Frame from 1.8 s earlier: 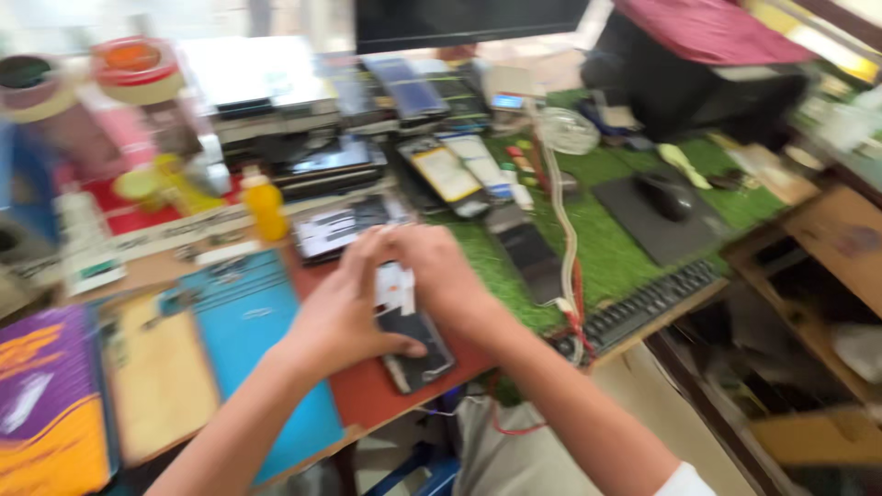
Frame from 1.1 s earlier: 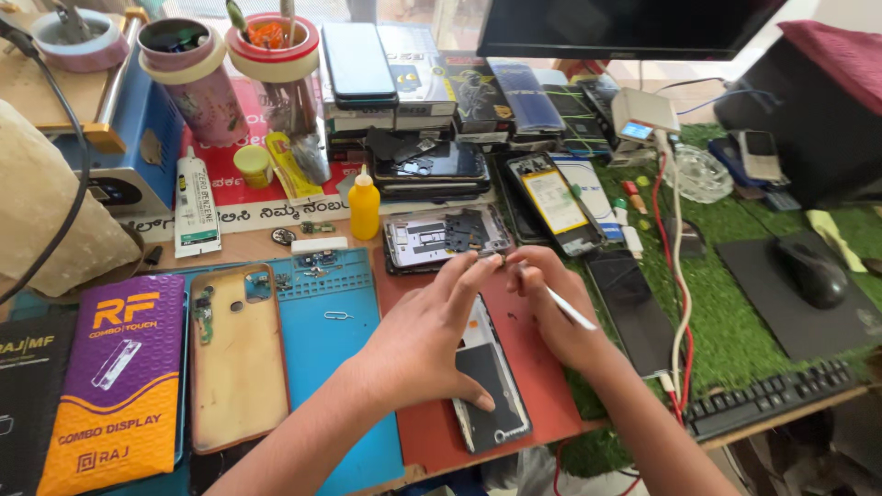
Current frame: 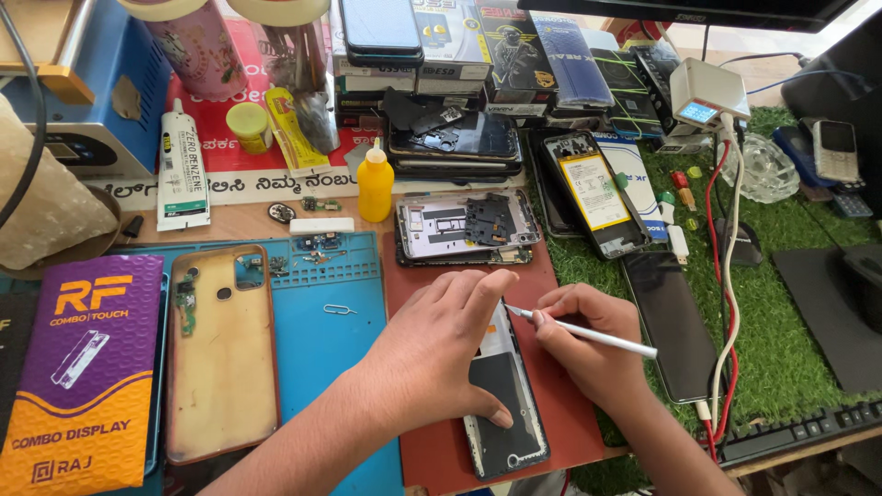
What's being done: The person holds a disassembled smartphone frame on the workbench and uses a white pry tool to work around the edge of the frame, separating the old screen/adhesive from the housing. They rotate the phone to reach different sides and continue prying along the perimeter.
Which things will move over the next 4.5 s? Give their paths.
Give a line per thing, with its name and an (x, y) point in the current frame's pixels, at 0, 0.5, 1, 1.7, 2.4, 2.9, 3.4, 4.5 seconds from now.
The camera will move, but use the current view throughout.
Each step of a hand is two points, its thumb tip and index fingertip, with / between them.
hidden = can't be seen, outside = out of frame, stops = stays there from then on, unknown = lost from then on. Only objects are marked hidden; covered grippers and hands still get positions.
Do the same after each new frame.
disassembled smartphone frame: (498, 379) (510, 378) (522, 374) (531, 377) (532, 375) (535, 379) stops
white pry tool with blade: (582, 331) (593, 342) (598, 347) (575, 320) (593, 316) (612, 340) (612, 362) (590, 363)
left hand: (499, 427)/(508, 274) (513, 426)/(523, 268) (527, 421)/(531, 267) (540, 422)/(550, 270) (541, 424)/(544, 267) (542, 423)/(545, 269) (542, 424)/(549, 271) (545, 427)/(552, 271)
right hand: (539, 320)/(545, 317) (550, 322)/(561, 323) (556, 318)/(568, 317) (546, 305)/(547, 292) (571, 294)/(572, 283) (579, 327)/(575, 313) (573, 346)/(577, 328) (558, 350)/(566, 335)

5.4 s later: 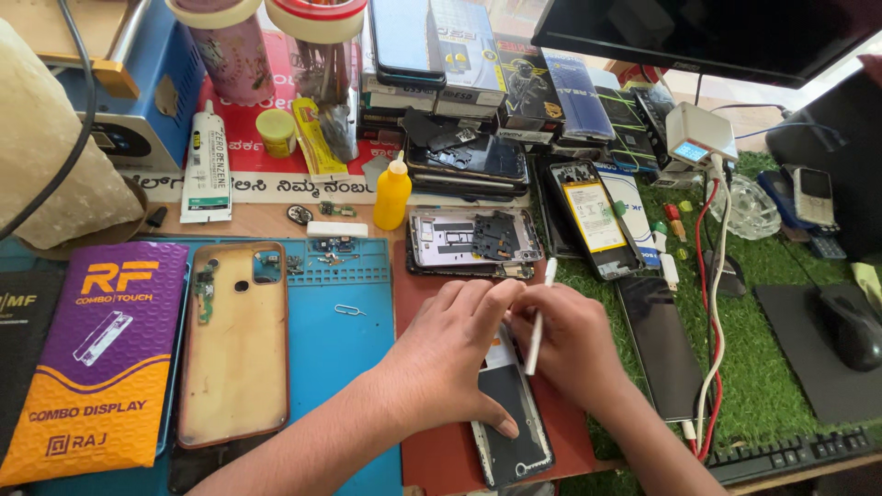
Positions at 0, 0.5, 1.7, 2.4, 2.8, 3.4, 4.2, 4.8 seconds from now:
white pry tool with blade: (540, 317) (554, 310) (570, 347) (571, 345) (573, 338) (574, 338) (577, 336) (573, 319)
left hand: (505, 433)/(519, 282) (507, 433)/(519, 285) (506, 439)/(480, 368) (508, 439)/(481, 365) stops
right hand: (512, 315)/(521, 299) (521, 310)/(532, 307) (541, 343)/(540, 325) (541, 339)/(544, 327) (542, 336)/(538, 324) (543, 333)/(543, 325) (546, 331)/(545, 325) (544, 304)/(537, 294)

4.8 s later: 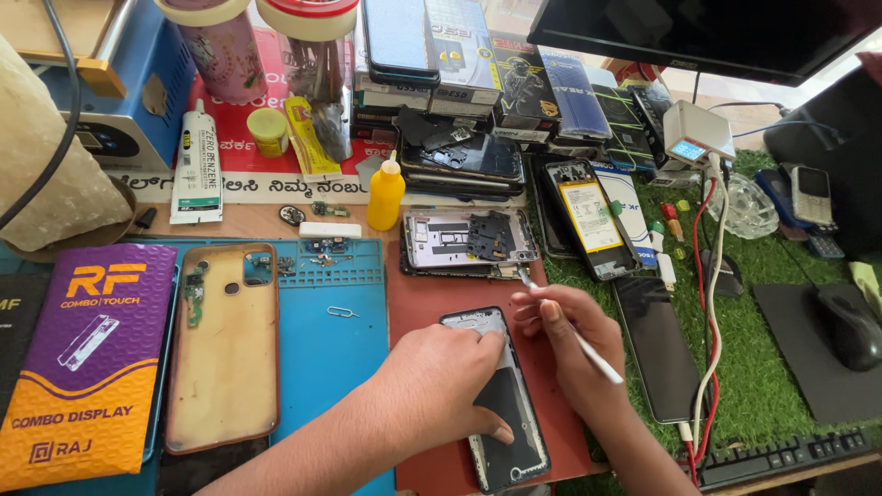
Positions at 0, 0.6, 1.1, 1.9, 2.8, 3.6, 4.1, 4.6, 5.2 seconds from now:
white pry tool with blade: (569, 325) (542, 326) (587, 335) (578, 360) (578, 361) (587, 355) (580, 348) (585, 362) (583, 359)
right hand: (539, 310)/(532, 300) (516, 305)/(521, 301) (563, 310)/(543, 290) (539, 354)/(543, 346) (535, 344)/(541, 332) (545, 338)/(548, 333) (536, 332)/(544, 325) (542, 341)/(548, 334) (541, 341)/(547, 334)

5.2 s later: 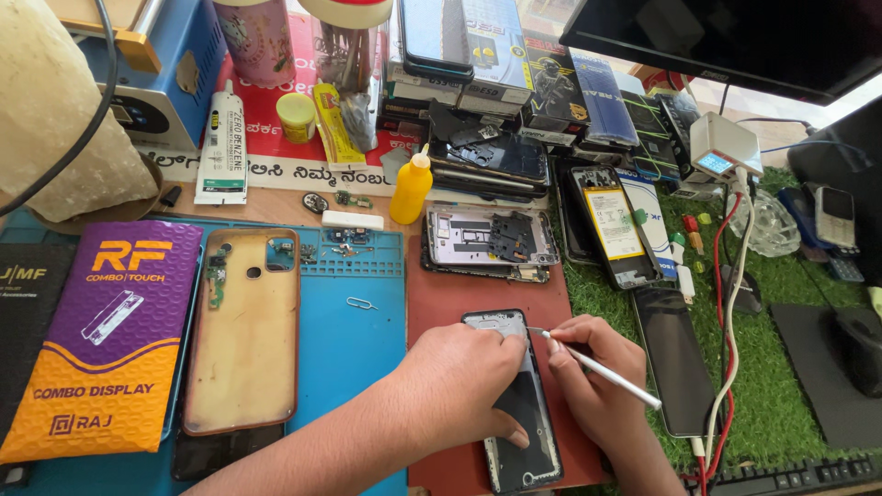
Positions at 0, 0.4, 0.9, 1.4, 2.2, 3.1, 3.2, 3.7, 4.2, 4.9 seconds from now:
disassembled smartphone frame: (511, 398) (513, 399) (514, 399) (510, 397) (509, 372) (526, 320) (521, 315) (502, 300) (562, 311) (550, 318)
white pry tool with blade: (595, 365) (596, 366) (597, 359) (554, 355) (636, 376) (610, 393) (608, 393) (603, 407) (589, 439) (598, 422)
left hand: (514, 451)/(492, 370) (514, 451)/(492, 370) (515, 451)/(494, 368) (510, 441)/(497, 352) (511, 247)/(537, 278) (555, 420)/(553, 274) (560, 400)/(543, 279) (561, 361)/(518, 264) (579, 393)/(537, 273) (542, 326)/(534, 293)
right hand: (554, 344)/(560, 337) (554, 341)/(561, 334) (557, 340)/(560, 332) (527, 337)/(529, 321) (593, 339)/(615, 350) (574, 350)/(590, 354) (571, 351)/(586, 353) (565, 362)/(574, 364) (555, 376)/(556, 352) (564, 367)/(562, 342)

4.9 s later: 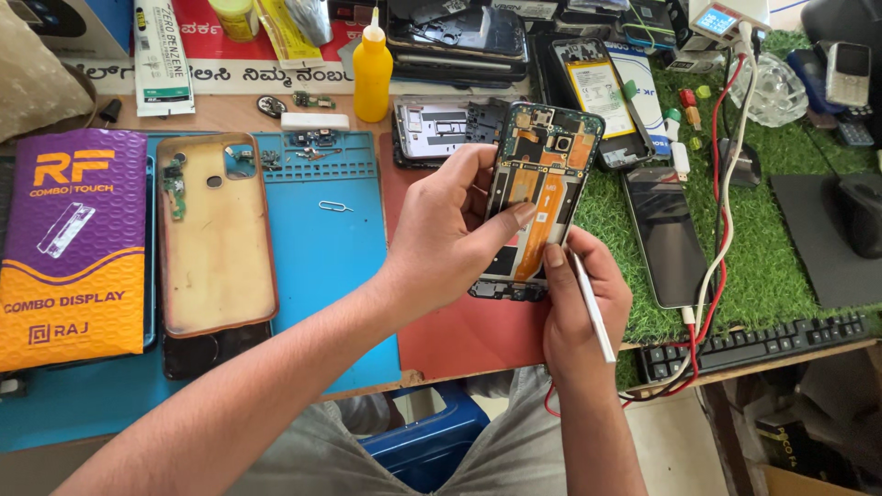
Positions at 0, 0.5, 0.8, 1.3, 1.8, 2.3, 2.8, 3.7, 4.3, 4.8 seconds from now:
disassembled smartphone frame: (535, 201) (534, 201) (534, 201) (532, 204) (534, 202) (534, 202) (530, 198) (522, 192) (504, 212) (499, 218)
white pry tool with blade: (588, 298) (587, 298) (586, 299) (586, 301) (586, 301) (585, 300) (583, 283) (576, 268) (560, 300) (561, 302)
left hand: (525, 206)/(515, 174) (525, 205)/(513, 174) (525, 206)/(512, 172) (524, 207)/(511, 177) (522, 208)/(510, 176) (526, 207)/(510, 178) (528, 201)/(513, 178) (519, 191)/(505, 164) (517, 213)/(495, 161) (513, 216)/(493, 161)
right hand: (552, 250)/(550, 228) (553, 252)/(550, 228) (551, 251)/(550, 227) (550, 253)/(549, 228) (551, 254)/(549, 230) (551, 251)/(550, 223) (552, 236)/(547, 211) (548, 225)/(543, 200) (526, 256)/(540, 226) (524, 266)/(537, 235)

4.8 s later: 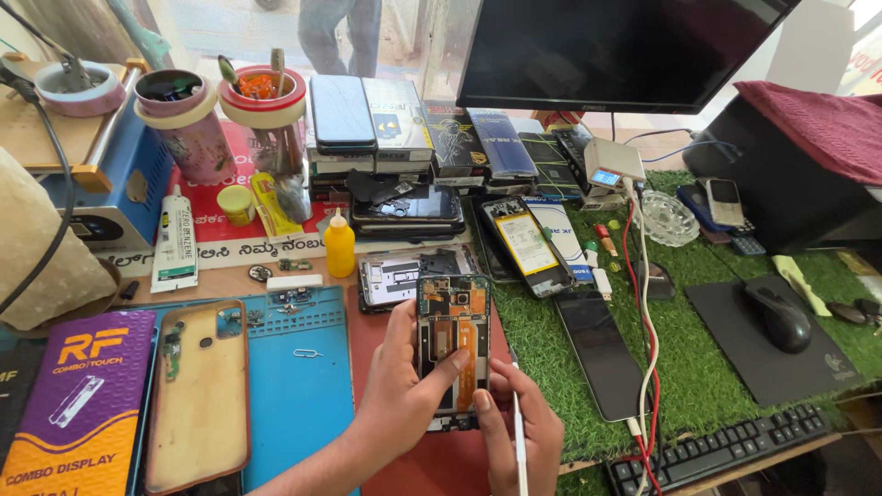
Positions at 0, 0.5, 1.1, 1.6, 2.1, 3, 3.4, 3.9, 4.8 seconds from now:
disassembled smartphone frame: (453, 353) (460, 354) (459, 360) (459, 359) (459, 358) (457, 360) (459, 358) (428, 347) (416, 375)
white pry tool with blade: (520, 427) (525, 427) (525, 425) (524, 423) (537, 425) (534, 426) (535, 427) (482, 463) (562, 469)
left hand: (462, 353)/(441, 307) (467, 357)/(446, 310) (469, 360)/(449, 317) (468, 360)/(447, 318) (468, 359)/(445, 322) (468, 359)/(441, 329) (469, 359)/(444, 327) (448, 370)/(393, 272) (407, 322)/(407, 277)
right hand: (482, 395)/(492, 363) (490, 392)/(501, 365) (492, 394)/(501, 369) (493, 393)/(503, 369) (505, 405)/(519, 394) (503, 403)/(509, 392) (504, 400)/(514, 389) (450, 432)/(471, 429) (516, 450)/(518, 443)

